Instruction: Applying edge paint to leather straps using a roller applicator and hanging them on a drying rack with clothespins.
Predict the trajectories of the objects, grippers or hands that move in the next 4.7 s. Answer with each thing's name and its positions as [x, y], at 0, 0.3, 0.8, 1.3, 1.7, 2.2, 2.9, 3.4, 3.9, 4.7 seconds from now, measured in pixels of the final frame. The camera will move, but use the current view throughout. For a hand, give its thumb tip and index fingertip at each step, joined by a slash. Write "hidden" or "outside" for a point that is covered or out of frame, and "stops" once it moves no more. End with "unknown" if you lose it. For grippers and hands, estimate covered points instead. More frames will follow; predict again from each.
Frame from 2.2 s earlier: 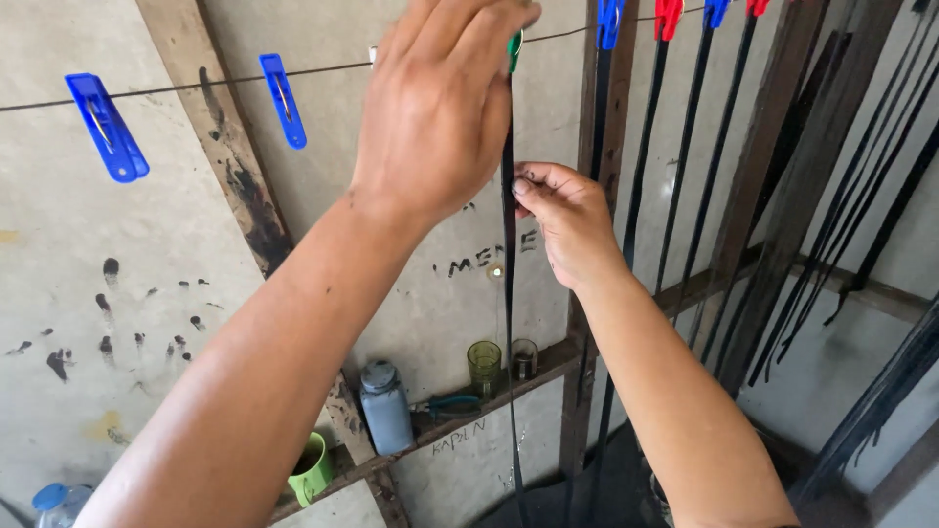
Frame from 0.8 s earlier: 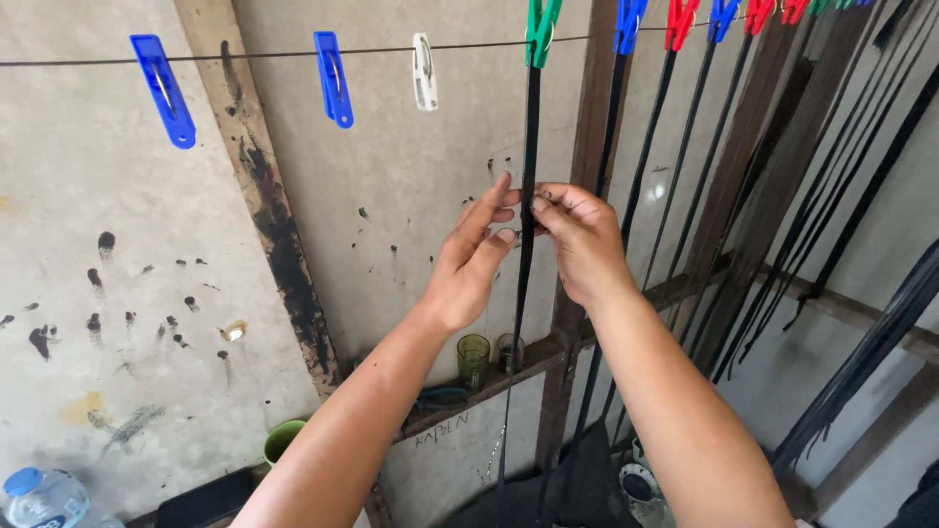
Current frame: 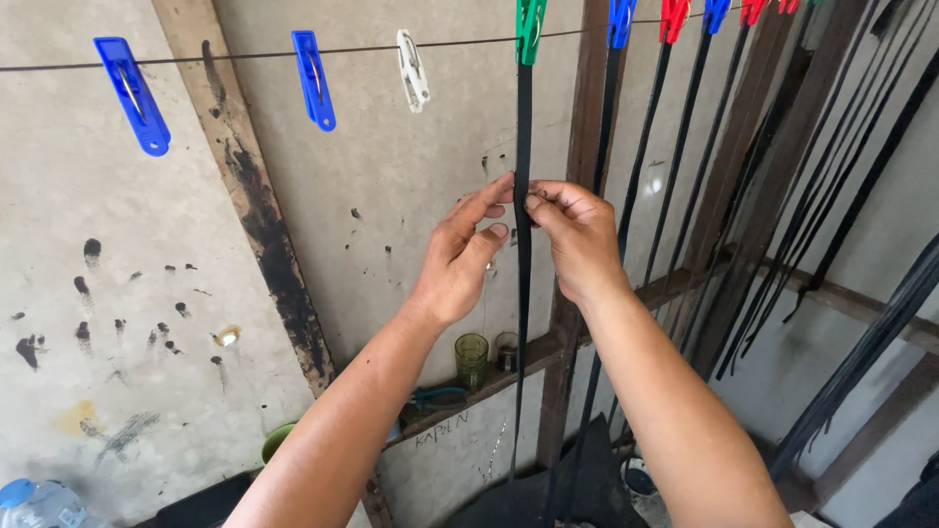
left hand: [496, 230]/[506, 178] [495, 231]/[506, 180] [484, 234]/[494, 189] [372, 254]/[322, 195] [305, 252]/[256, 199] [343, 334]/[308, 304] outside outside outside outside
right hand: [527, 199]/[525, 190] [529, 199]/[525, 189] [531, 200]/[527, 190] [538, 203]/[537, 192] [554, 216]/[563, 189] [522, 286]/[520, 258] outside outside outside outside

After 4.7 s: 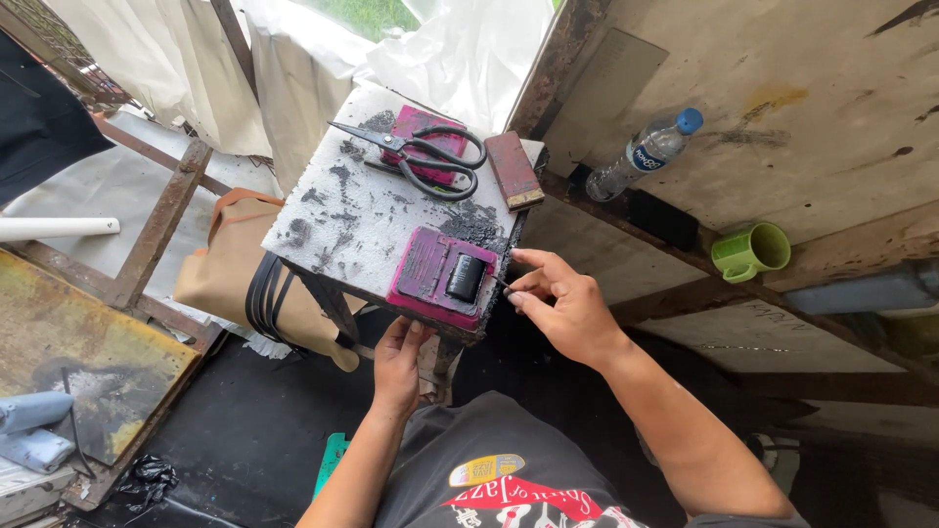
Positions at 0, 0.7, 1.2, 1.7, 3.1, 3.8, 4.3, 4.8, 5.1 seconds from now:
thin paint-stained stick: [503, 286] [479, 284] [568, 307] outside outside outside outside outside outside
right hand: [518, 296]/[512, 263] [490, 291]/[487, 289] [634, 331]/[626, 322] outside outside outside outside outside outside

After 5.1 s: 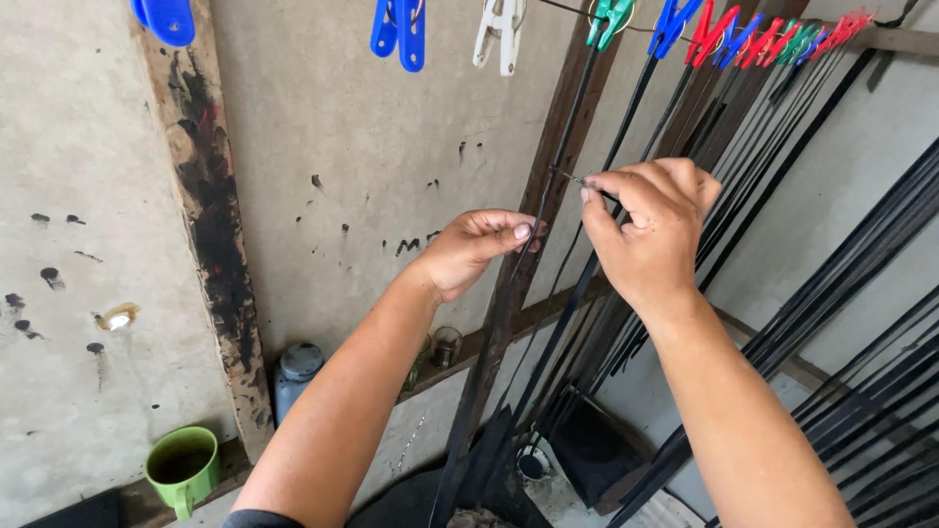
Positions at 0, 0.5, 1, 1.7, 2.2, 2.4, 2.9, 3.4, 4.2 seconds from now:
thin paint-stained stick: [569, 176] [565, 187] [556, 245] [546, 278] [328, 447] outside outside outside outside
left hand: [525, 230]/[540, 223] [527, 230]/[542, 223] [525, 228]/[539, 223] [488, 230]/[503, 224] outside outside outside outside unknown
right hand: [591, 189]/[589, 186] [587, 197]/[584, 195] [581, 257]/[576, 251] [569, 294]/[567, 288] [324, 477]/[318, 473] outside outside outside outside

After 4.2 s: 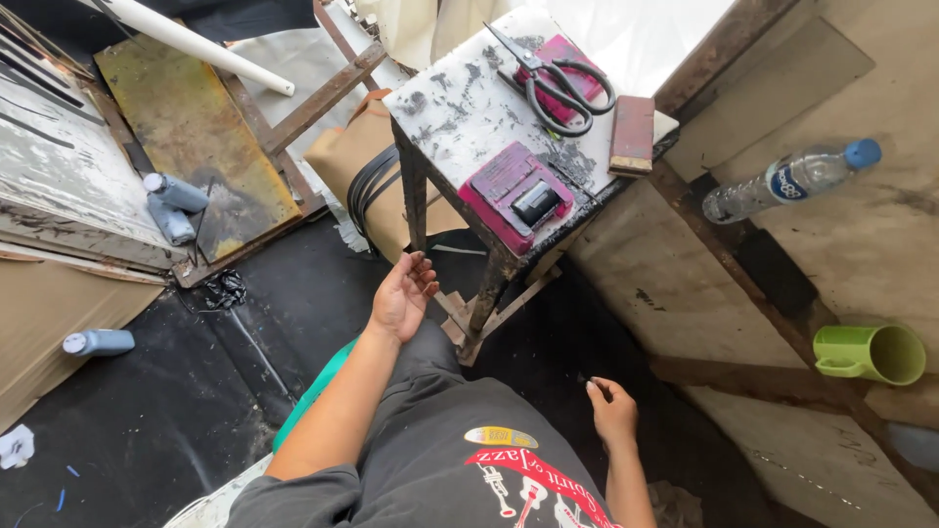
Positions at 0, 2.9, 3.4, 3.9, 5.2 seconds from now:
black leather strap: hidden [377, 226] [388, 232] [388, 269] [410, 251]
left hand: [402, 256]/[419, 259] [318, 157]/[329, 157] [288, 81]/[302, 75] [322, 133]/[332, 100] [406, 278]/[412, 250]
right hand: [591, 385]/[591, 381] [487, 357]/[480, 369] unknown

